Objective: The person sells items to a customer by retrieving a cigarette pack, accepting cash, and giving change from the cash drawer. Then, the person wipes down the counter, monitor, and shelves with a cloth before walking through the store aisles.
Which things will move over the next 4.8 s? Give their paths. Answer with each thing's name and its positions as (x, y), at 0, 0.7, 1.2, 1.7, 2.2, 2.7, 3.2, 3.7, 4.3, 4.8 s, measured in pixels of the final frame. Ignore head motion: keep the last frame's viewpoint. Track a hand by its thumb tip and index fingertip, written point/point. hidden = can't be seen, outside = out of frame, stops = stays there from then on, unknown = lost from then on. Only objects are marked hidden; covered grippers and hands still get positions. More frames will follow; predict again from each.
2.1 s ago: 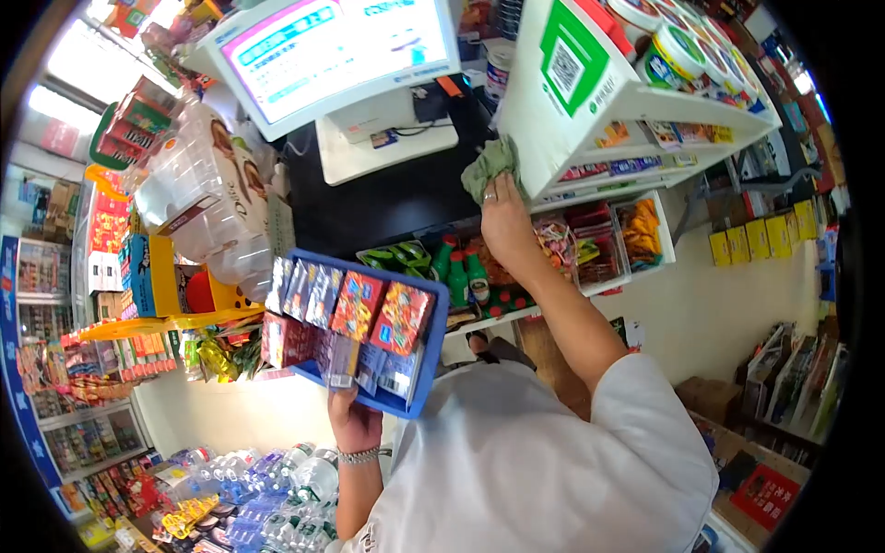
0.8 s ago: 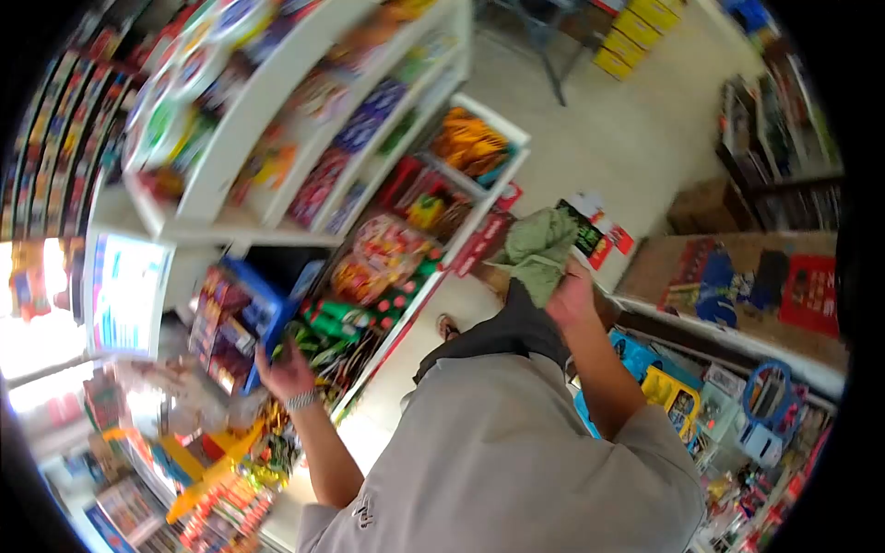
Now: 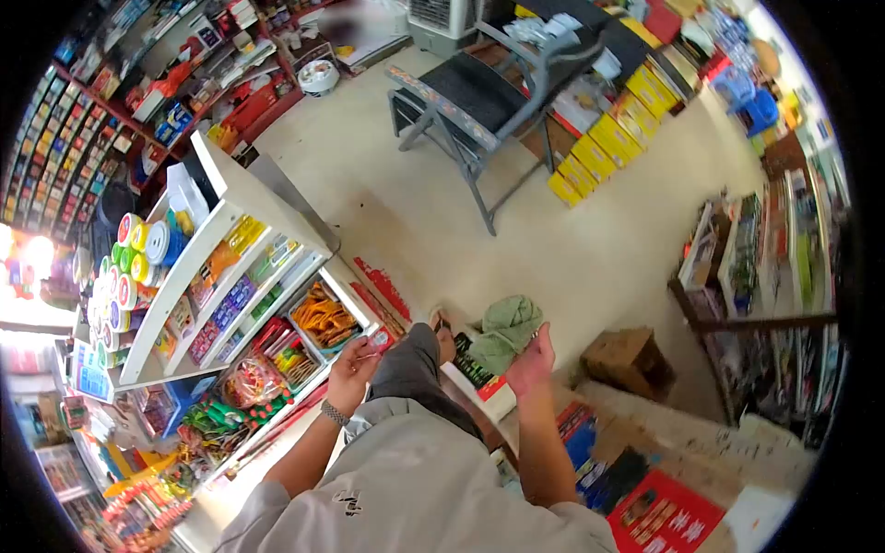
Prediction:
green cloth: (505, 332) (403, 90) (275, 46) (201, 81) (147, 144) (138, 222) (154, 301) (161, 323) (150, 274) (125, 304)
left hand: (374, 361)/(366, 341) (351, 123)/(340, 120) (245, 106)/(238, 117) (176, 125)/(172, 138) (153, 196)/(147, 214) (156, 300)/(153, 313) (150, 283)/(158, 292) (158, 293)/(166, 300) (156, 294)/(164, 301) (135, 280)/(138, 289)
right hand: (546, 322)/(518, 308) (413, 61)/(396, 71) (269, 29)/(262, 44) (192, 73)/(190, 86) (137, 147)/(141, 156) (128, 225)/(134, 234) (156, 293)/(149, 309) (167, 310)/(165, 324) (149, 265)/(146, 282) (126, 299)/(122, 310)

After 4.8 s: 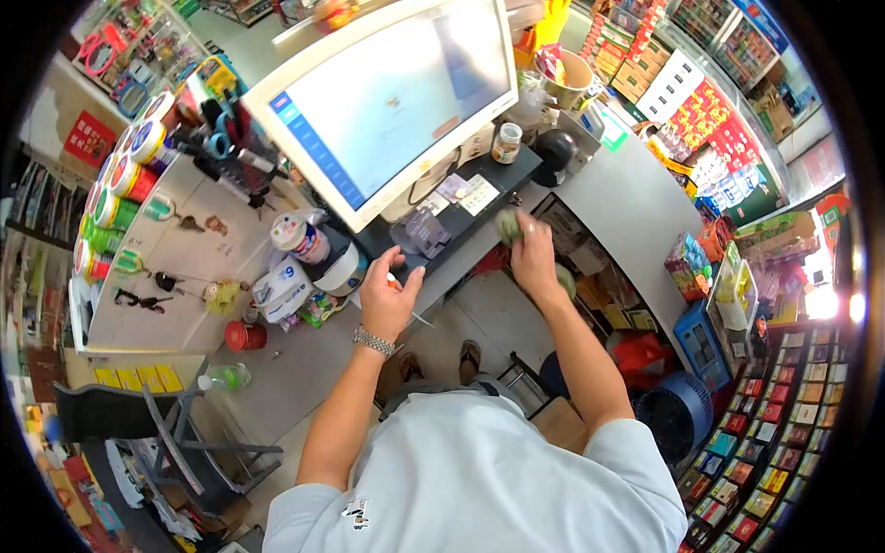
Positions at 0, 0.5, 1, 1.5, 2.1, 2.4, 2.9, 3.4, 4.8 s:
green cloth: (514, 229) (468, 278) (545, 297) (516, 248) (285, 391) (261, 470) (164, 439) (122, 359) (75, 253)
left hand: (417, 269)/(398, 253) (377, 253)/(373, 240) (366, 263)/(343, 245) (368, 470)/(349, 463) (362, 538)/(356, 536) outside (172, 488)/(168, 482) (102, 420)/(100, 414) (48, 283)/(48, 281)
right hand: (520, 241)/(519, 214) (484, 289)/(471, 267) (551, 290)/(546, 279) (520, 251)/(515, 236) (296, 395)/(279, 386) (255, 465)/(249, 457) (156, 436)/(159, 429) (114, 347)/(117, 347) (74, 249)/(76, 250)

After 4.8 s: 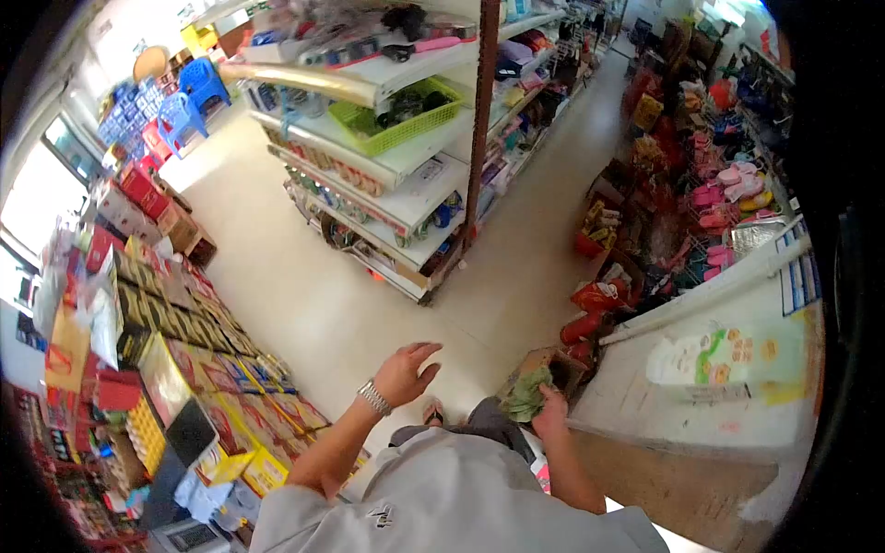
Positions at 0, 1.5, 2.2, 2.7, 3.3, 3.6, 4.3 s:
green cloth: (526, 394) hidden (642, 111) (648, 88) (629, 32) (640, 33) (640, 27)
left hand: (437, 367)/(439, 347) (564, 120)/(560, 121) (579, 92)/(576, 95) (595, 68)/(593, 71) (598, 53)/(596, 55) (608, 37)/(606, 38) (618, 32)/(616, 33)
right hand: (535, 390)/(531, 382) (632, 181)/(635, 190) (640, 107)/(643, 112) (644, 84)/(647, 89) (635, 32)/(631, 32) (644, 33)/(641, 33) (643, 27)/(641, 27)

